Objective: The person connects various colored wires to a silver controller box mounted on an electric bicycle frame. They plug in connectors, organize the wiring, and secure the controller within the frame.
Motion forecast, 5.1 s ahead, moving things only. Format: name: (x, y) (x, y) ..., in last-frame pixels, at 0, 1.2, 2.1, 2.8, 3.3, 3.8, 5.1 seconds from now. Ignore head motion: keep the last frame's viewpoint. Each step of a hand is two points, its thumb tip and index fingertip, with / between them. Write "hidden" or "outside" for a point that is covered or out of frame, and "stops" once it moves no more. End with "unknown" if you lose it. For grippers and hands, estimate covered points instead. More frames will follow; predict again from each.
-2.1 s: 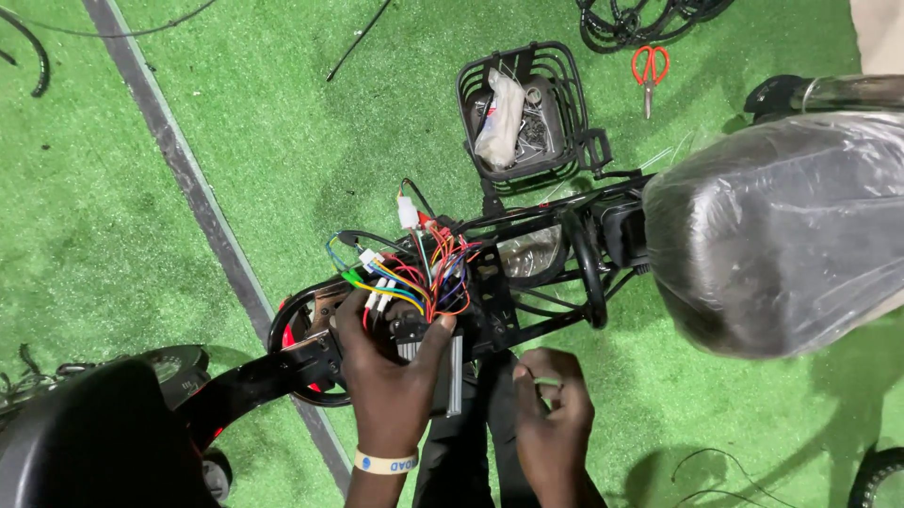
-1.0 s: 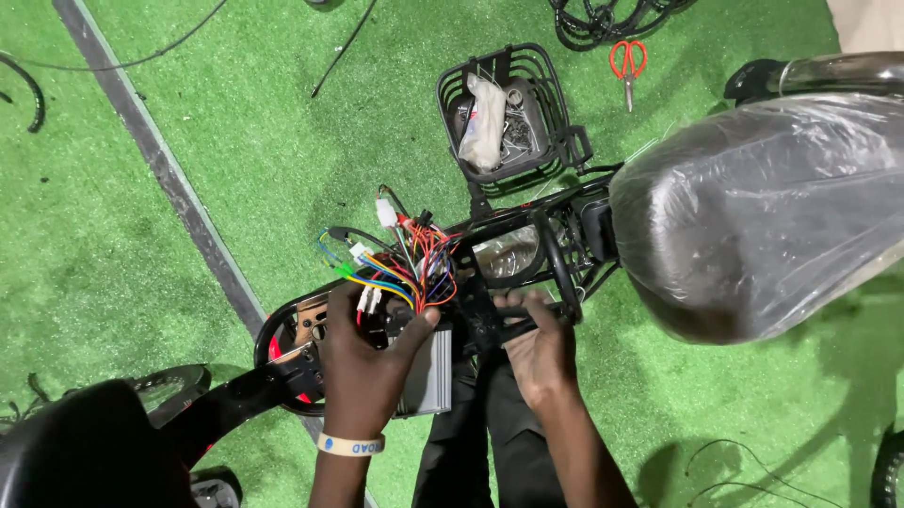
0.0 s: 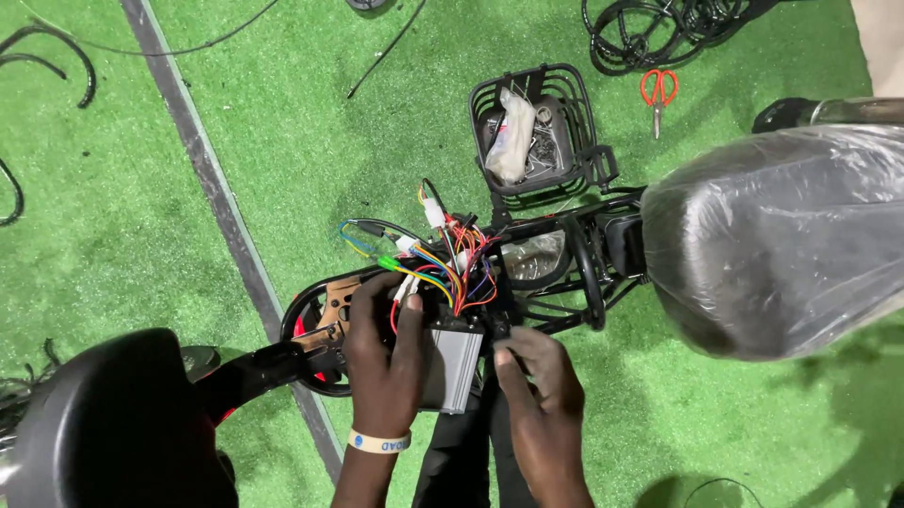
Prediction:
silver controller box: (446, 367) (500, 353) (471, 424) (460, 377) (493, 338) (432, 318) (407, 304)
bundle of colored wires: (441, 265) (494, 279) (461, 275) (513, 273) (553, 259) (514, 269) (492, 264)
left hand: (411, 301)/(399, 279) (429, 316)/(414, 306) (424, 217)/(431, 191) (422, 248)/(437, 222) (435, 390)/(440, 378) (426, 387)/(441, 358) (411, 336)/(388, 272)
right hand: (505, 355)/(512, 333) (554, 308)/(551, 308) (498, 336)/(493, 348) (515, 336)/(518, 335) (580, 305)/(551, 291) (476, 313)/(490, 289) (497, 301)/(517, 285)

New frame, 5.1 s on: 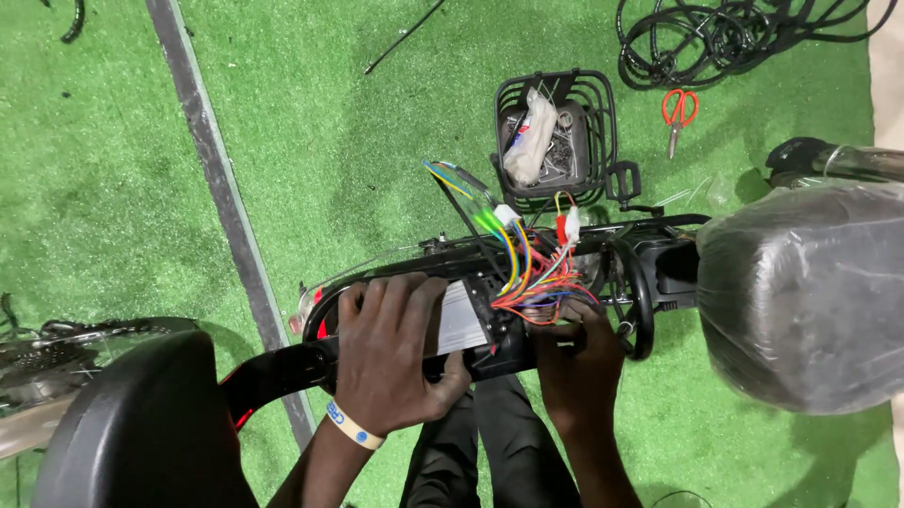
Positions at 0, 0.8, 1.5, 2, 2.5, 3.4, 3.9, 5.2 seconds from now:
silver controller box: (455, 317) (460, 315) (474, 324) (468, 324) (463, 328) (462, 327) (449, 327) (449, 327)
bundle of colored wires: (534, 279) (546, 288) (545, 301) (538, 303) (540, 306) (535, 304) (531, 305) (552, 277)
left hand: (460, 355)/(443, 283) (464, 348)/(456, 282) (471, 370)/(466, 292) (471, 356)/(462, 294) (480, 380)/(458, 294) (477, 368)/(460, 297) (453, 303)/(456, 270) (432, 300)/(427, 310)
right hand: (536, 318)/(559, 305) (533, 330)/(539, 347) (517, 343)/(530, 338) (510, 369)/(532, 375) (515, 357)/(519, 393) (509, 355)/(538, 355) (534, 364)/(541, 343) (451, 288)/(463, 287)

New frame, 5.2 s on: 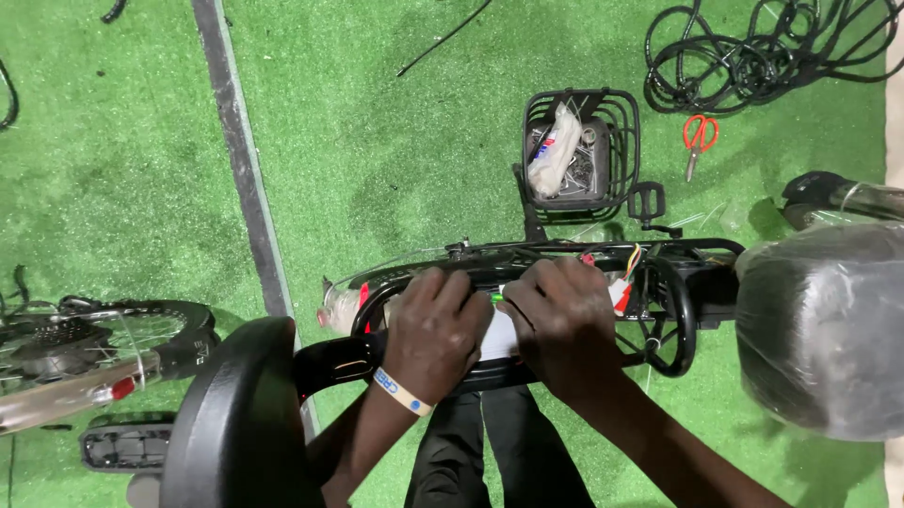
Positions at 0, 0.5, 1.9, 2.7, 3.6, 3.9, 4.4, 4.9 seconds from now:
bundle of colored wires: (600, 292) (604, 298) (588, 286) (593, 281) (548, 305) (540, 314) (580, 320) (572, 319)
left hand: (480, 305)/(476, 314) (437, 329)/(431, 323) (452, 317)/(443, 312) (451, 321)/(441, 309) (470, 319)/(480, 297) (483, 323)/(504, 292) (490, 309)/(498, 299) (502, 330)/(513, 301)
right hand: (500, 295)/(511, 295) (500, 300)/(493, 281) (458, 327)/(463, 299) (467, 295)/(472, 289) (547, 296)/(537, 285) (530, 301)/(524, 296) (640, 276)/(640, 218) (507, 333)/(485, 325)

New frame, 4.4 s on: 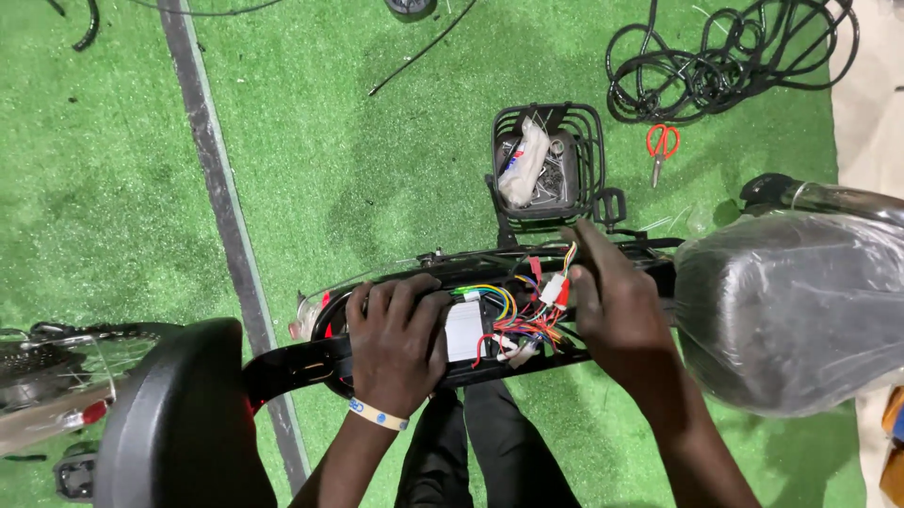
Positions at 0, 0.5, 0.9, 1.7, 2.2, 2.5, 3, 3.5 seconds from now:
bundle of colored wires: (525, 316) (519, 315) (509, 325) (506, 318) (491, 323) (497, 317) (496, 313) (496, 321)
left hand: (442, 310)/(448, 300) (451, 328)/(461, 301) (452, 314)/(450, 312) (458, 323)/(457, 307) (477, 332)/(479, 291) (470, 317)/(464, 299) (472, 305)/(463, 298) (490, 313)/(489, 290)
right hand: (577, 272)/(575, 219) (458, 331)/(438, 325) (503, 333)/(501, 298) (490, 331)/(516, 287) (476, 300)/(481, 304) (489, 297)/(499, 295) (511, 304)/(515, 298) (494, 286)/(495, 289)

